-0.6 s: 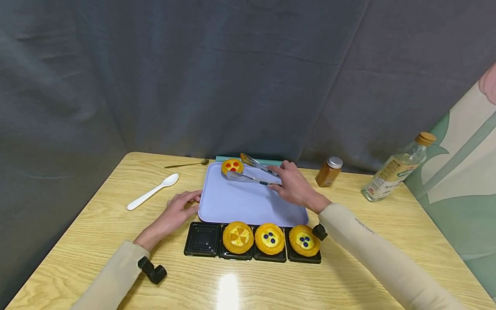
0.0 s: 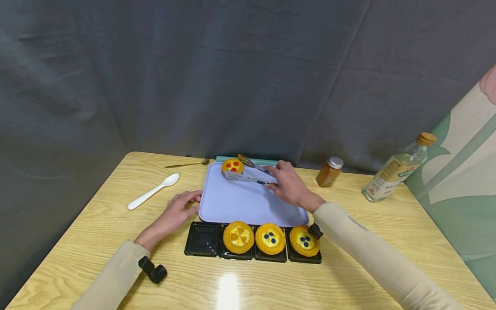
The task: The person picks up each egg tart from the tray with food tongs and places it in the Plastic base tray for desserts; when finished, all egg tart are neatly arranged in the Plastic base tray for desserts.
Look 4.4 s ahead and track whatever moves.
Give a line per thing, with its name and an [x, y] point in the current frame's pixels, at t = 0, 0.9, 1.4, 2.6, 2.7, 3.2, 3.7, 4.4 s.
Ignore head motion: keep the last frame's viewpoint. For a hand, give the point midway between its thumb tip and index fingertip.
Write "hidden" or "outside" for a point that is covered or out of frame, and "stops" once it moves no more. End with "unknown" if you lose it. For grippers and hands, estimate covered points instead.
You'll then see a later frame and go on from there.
metal food tongs: [257, 173] [256, 174] [257, 176] [252, 209] [250, 213] [238, 232] [239, 233] [260, 226]
egg tart with red berries: [233, 167] [232, 169] [233, 170] [218, 202] [215, 206] [202, 230] stops
right hand: [269, 178] [271, 179] [272, 181] [270, 214] [268, 218] [258, 234] [257, 236] [279, 231]

